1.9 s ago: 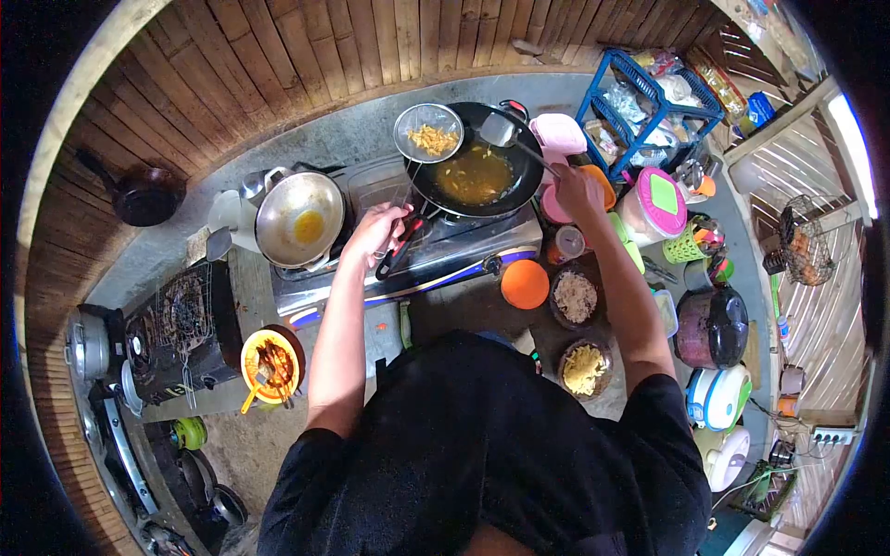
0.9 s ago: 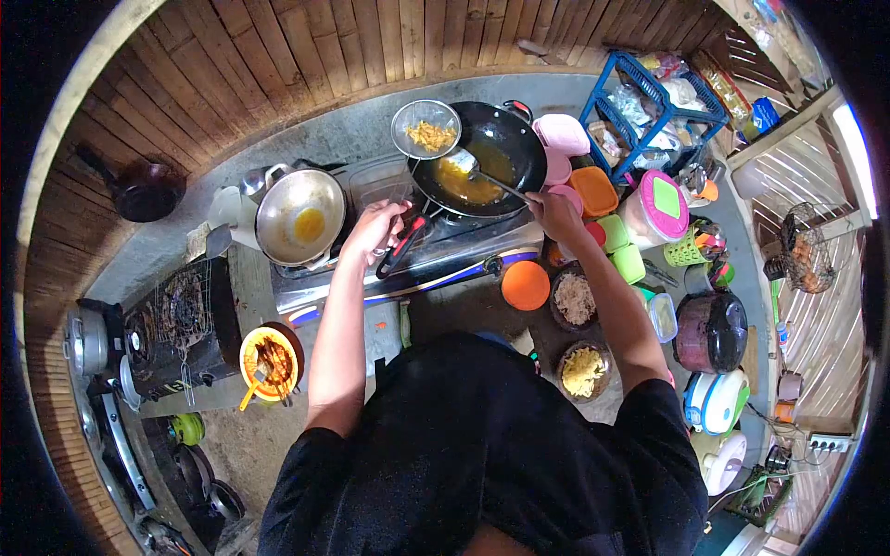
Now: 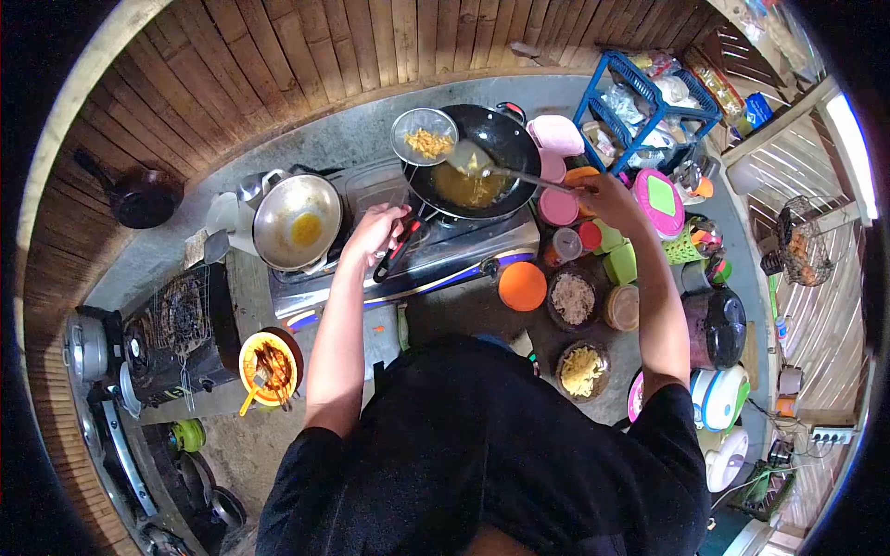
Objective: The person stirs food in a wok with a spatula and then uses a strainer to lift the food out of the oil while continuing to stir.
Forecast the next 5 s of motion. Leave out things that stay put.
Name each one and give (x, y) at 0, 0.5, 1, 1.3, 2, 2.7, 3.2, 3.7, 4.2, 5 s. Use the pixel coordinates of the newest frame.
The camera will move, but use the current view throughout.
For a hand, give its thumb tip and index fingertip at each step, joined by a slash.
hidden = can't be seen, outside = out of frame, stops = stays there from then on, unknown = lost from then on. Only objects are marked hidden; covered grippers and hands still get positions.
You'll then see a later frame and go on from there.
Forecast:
round metal mesh strainer: (424, 138) (441, 141) (432, 139) (429, 139) (423, 138) (446, 144) (435, 140) (433, 139) (430, 139) (447, 143)
long-handled metal spatula: (517, 175) (532, 143) (534, 164) (521, 183) (508, 204) (513, 145) (526, 177) (497, 206) (527, 182) (506, 164)
right hand: (575, 191)/(567, 184) (567, 182)/(559, 162) (564, 200)/(564, 186) (557, 208)/(554, 197) (553, 210)/(549, 202) (565, 183)/(557, 166) (561, 204)/(560, 192) (539, 219)/(534, 212) (573, 200)/(570, 194) (572, 197)/(561, 180)

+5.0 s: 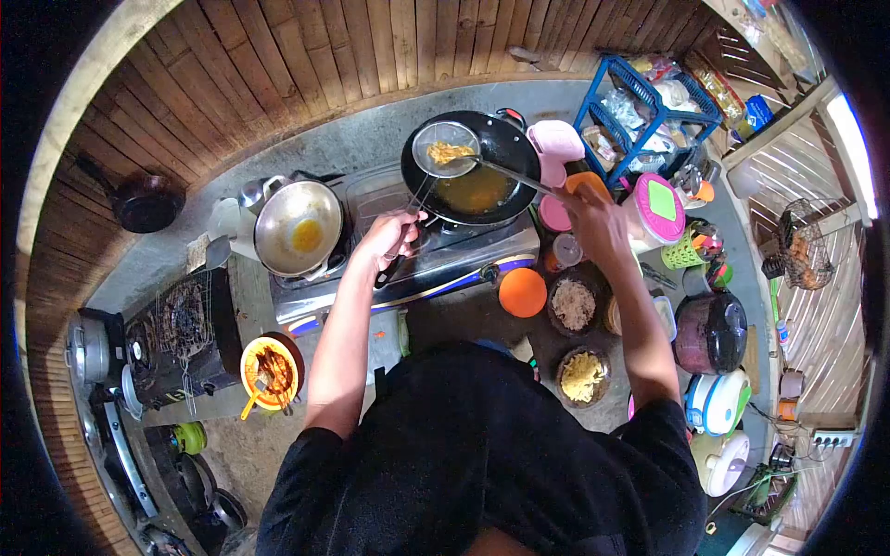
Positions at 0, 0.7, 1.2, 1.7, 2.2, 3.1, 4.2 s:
round metal mesh strainer: (446, 150) (445, 153) (437, 125) (439, 127) (450, 153) (451, 152) (456, 129)
long-handled metal spatula: (505, 171) (511, 165) (537, 145) (530, 148) (516, 164) (521, 157) (524, 176)
left hand: (413, 212)/(425, 215) (408, 213)/(419, 215) (404, 194)/(414, 195) (408, 197)/(419, 198) (417, 214)/(427, 216) (416, 216)/(427, 216) (423, 201)/(431, 200)
right hand: (570, 204)/(559, 187) (579, 196)/(565, 179) (589, 177)/(582, 158) (577, 182)/(568, 165) (574, 196)/(564, 179) (587, 182)/(568, 164) (565, 230)/(567, 216)

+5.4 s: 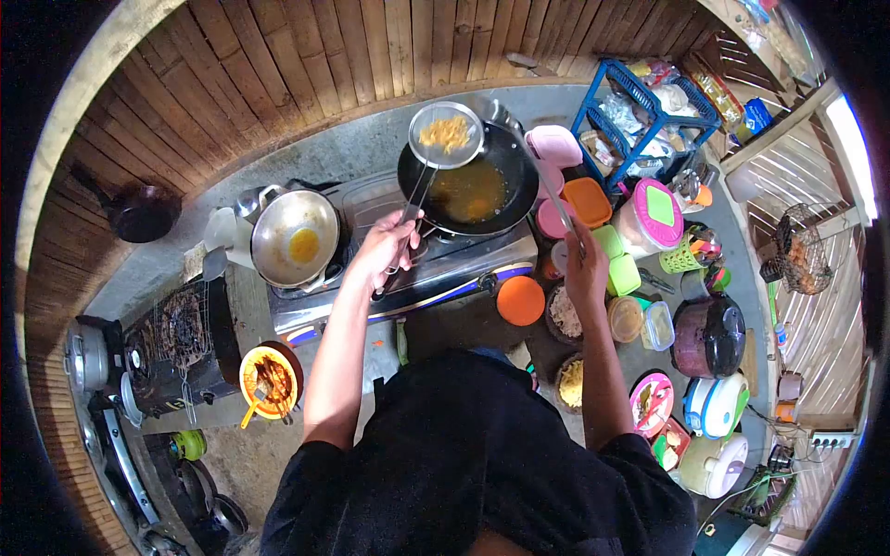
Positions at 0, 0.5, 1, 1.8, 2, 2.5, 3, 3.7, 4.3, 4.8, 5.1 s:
round metal mesh strainer: (446, 136) (460, 145) (458, 146) (462, 156) (457, 148) (460, 159) (454, 134) (455, 152) (462, 150) (455, 133) (457, 97)
long-handled metal spatula: (537, 167) (537, 171) (541, 172) (514, 192) (522, 174) (527, 178) (530, 175) (507, 204) (532, 169) (559, 173) (554, 185)
left hand: (412, 218)/(422, 212) (423, 224)/(433, 226) (426, 224)/(435, 228) (430, 232)/(439, 234) (422, 226)/(432, 228) (424, 231)/(433, 234) (417, 214)/(426, 217) (427, 226)/(438, 230) (429, 224)/(436, 227) (417, 217)/(427, 222) (416, 197)/(424, 203)
right hand: (570, 232)/(572, 217) (569, 235)/(573, 220) (569, 238)/(573, 224) (550, 241)/(551, 222) (556, 237)/(557, 219) (559, 242)/(562, 226) (559, 244)/(562, 227) (551, 256)/(552, 237) (561, 234)/(564, 216) (578, 239)/(577, 224) (571, 243)/(574, 228)

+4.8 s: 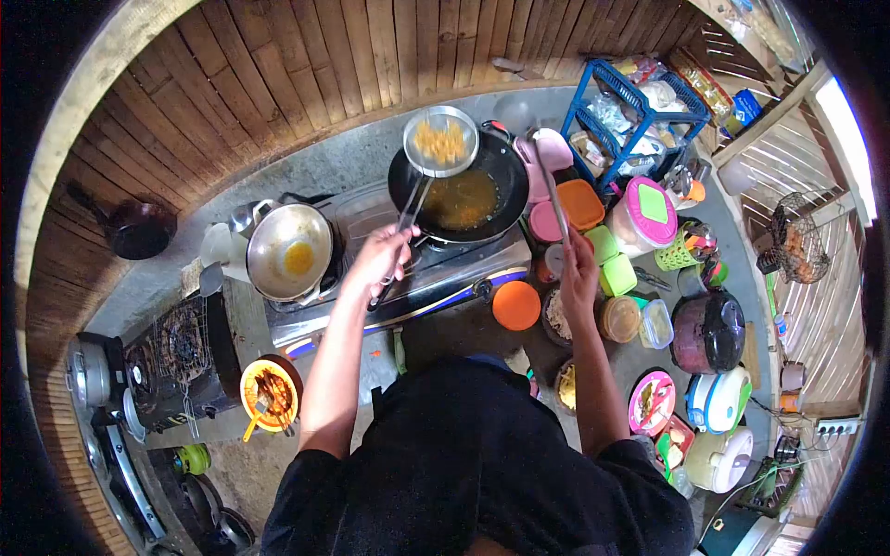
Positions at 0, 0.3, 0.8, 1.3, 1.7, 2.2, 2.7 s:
round metal mesh strainer: (441, 142) (440, 106) (437, 104) (439, 139) (441, 164) (440, 150) (434, 160)
long-handled metal spatula: (547, 177) (542, 189) (522, 202) (524, 210) (524, 194) (508, 198) (505, 188)
left hand: (407, 227)/(417, 232) (404, 208)/(412, 213) (397, 205)/(406, 211) (408, 227)/(416, 232) (410, 237)/(418, 242) (404, 228)/(412, 233) (404, 233)/(410, 238)
right hand: (569, 242)/(567, 227) (562, 246)/(565, 231) (550, 255)/(551, 240) (549, 262)/(551, 244) (549, 253)/(551, 234) (558, 250)/(555, 231) (558, 241)/(555, 224)

